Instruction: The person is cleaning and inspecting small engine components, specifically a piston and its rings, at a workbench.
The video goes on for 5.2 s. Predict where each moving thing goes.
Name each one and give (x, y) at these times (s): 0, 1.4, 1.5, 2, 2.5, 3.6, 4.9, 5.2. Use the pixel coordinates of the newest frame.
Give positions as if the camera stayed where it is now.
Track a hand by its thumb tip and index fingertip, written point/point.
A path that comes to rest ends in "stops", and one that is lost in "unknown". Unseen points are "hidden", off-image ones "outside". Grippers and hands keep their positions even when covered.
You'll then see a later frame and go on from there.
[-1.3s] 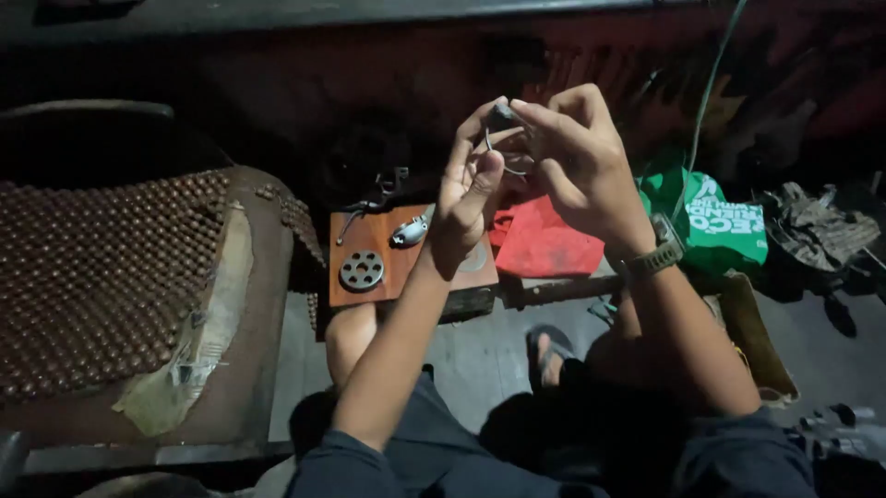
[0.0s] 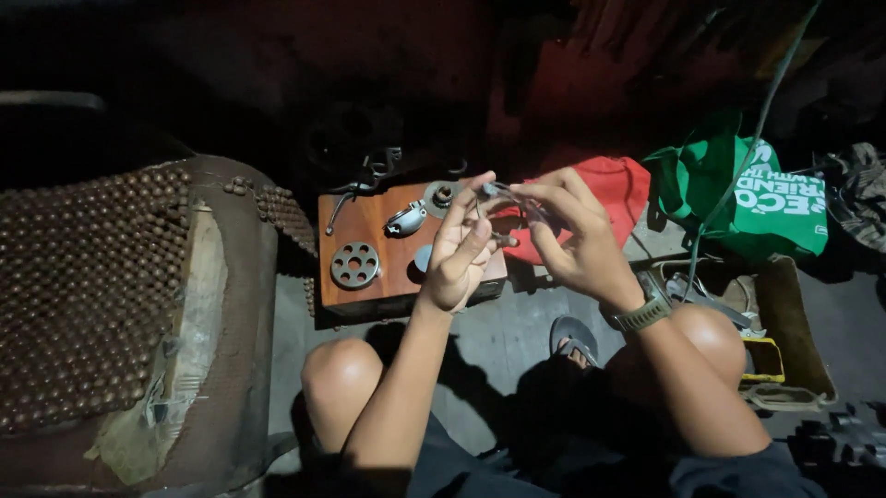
small toothbrush: (527, 203) (513, 214) (513, 213) (520, 207) (517, 208) (521, 198) (516, 207) (517, 207)
left hand: (484, 222)/(487, 173) (477, 226)/(493, 183) (476, 222)/(494, 178) (476, 226)/(495, 183) (476, 225)/(490, 181) (498, 236)/(490, 177) (475, 229)/(479, 178) (478, 231)/(480, 177)

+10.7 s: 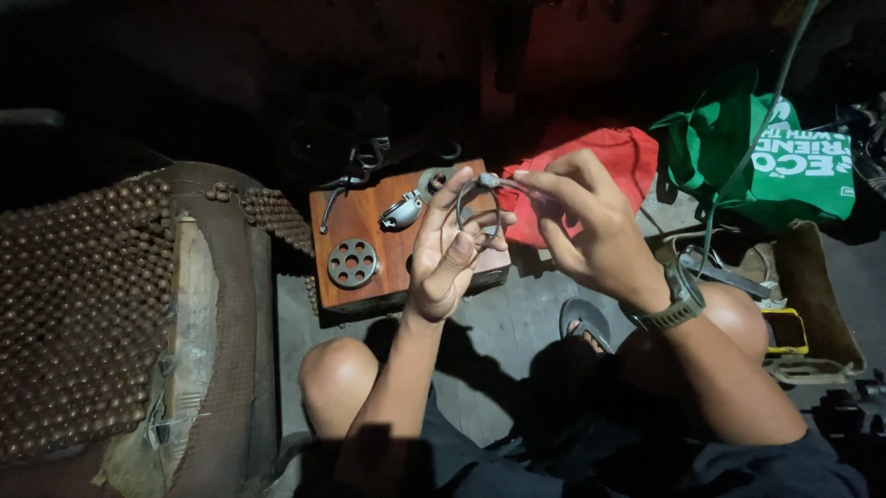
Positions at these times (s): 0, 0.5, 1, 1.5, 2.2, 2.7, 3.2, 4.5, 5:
left hand: (465, 235)/(464, 170) (464, 238)/(465, 170) (462, 238)/(461, 170) (470, 241)/(466, 171) (476, 247)/(471, 174) (480, 247)/(467, 171) (483, 249)/(473, 183) (440, 224)/(487, 238) (479, 244)/(501, 234)

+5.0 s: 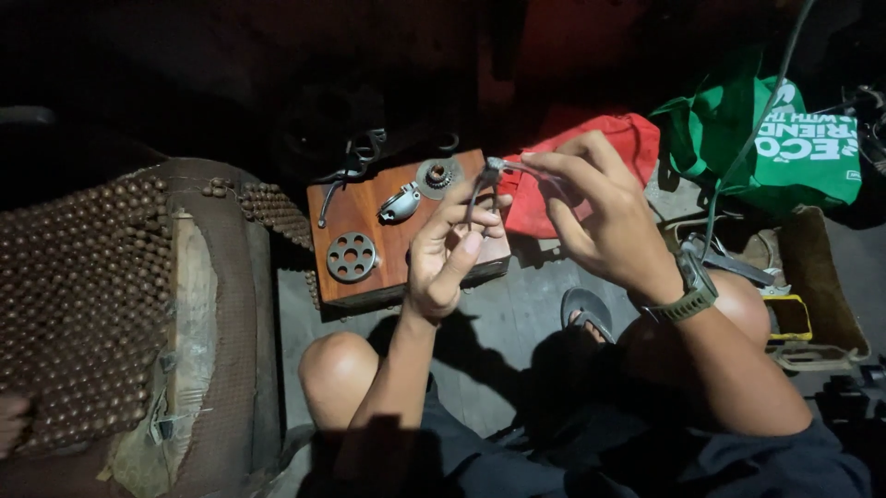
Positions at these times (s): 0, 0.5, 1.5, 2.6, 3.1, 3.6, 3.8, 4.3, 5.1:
small toothbrush: (532, 173) (530, 177) (538, 184) (547, 186) (548, 189) (542, 189) (541, 188) (595, 134) (537, 198)
left hand: (474, 236)/(497, 225) (464, 232)/(491, 230) (451, 230)/(481, 228) (449, 228)/(479, 230) (445, 226)/(477, 232) (437, 219)/(487, 232) (443, 217)/(492, 227) (442, 218)/(490, 224) (455, 233)/(496, 232)
right hand: (552, 189)/(525, 160) (548, 193)/(522, 168) (540, 190)/(526, 170) (544, 200)/(531, 176) (543, 197)/(530, 175) (542, 201)/(528, 178) (539, 202)/(526, 178) (590, 154)/(582, 119) (538, 202)/(521, 187)

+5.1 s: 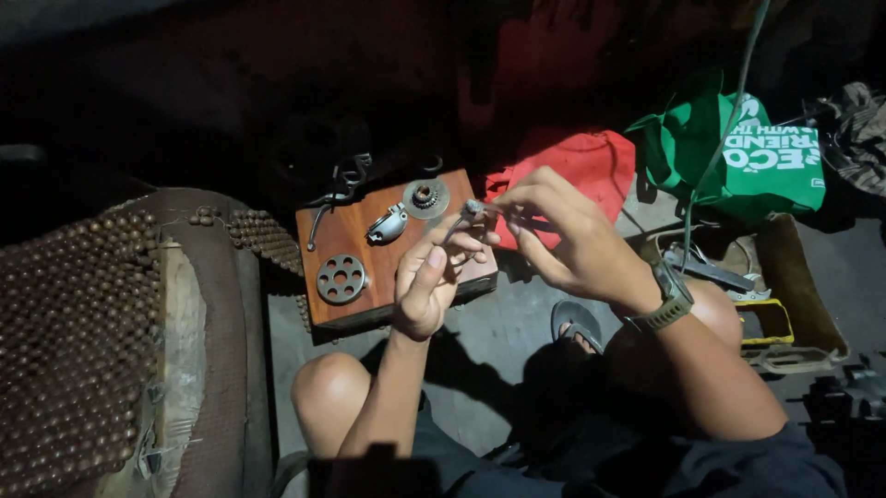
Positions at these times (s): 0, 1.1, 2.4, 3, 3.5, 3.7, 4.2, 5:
left hand: (437, 253)/(477, 250) (439, 251)/(478, 244) (437, 251)/(475, 245) (439, 252)/(477, 246) (426, 246)/(451, 277) (420, 246)/(438, 281) (441, 239)/(458, 273) (457, 248)/(465, 220)
right hand: (514, 221)/(497, 207) (519, 227)/(501, 206) (519, 223)/(501, 203) (520, 223)/(500, 203) (519, 223)/(500, 206) (518, 224)/(499, 204) (527, 225)/(511, 204) (530, 222)/(515, 205)

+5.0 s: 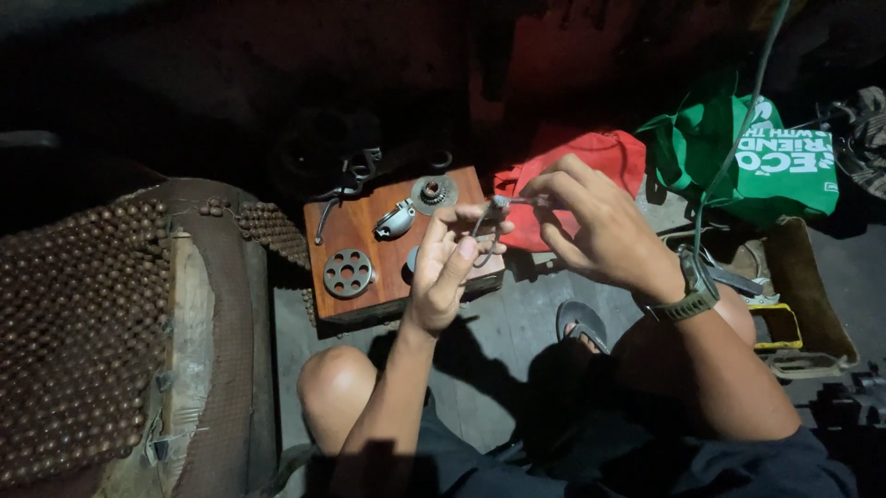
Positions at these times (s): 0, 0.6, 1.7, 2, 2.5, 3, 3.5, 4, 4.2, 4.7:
left hand: (470, 243)/(478, 215) (468, 242)/(488, 199) (458, 234)/(476, 196) (460, 238)/(482, 194) (462, 240)/(487, 200) (472, 244)/(491, 202) stops

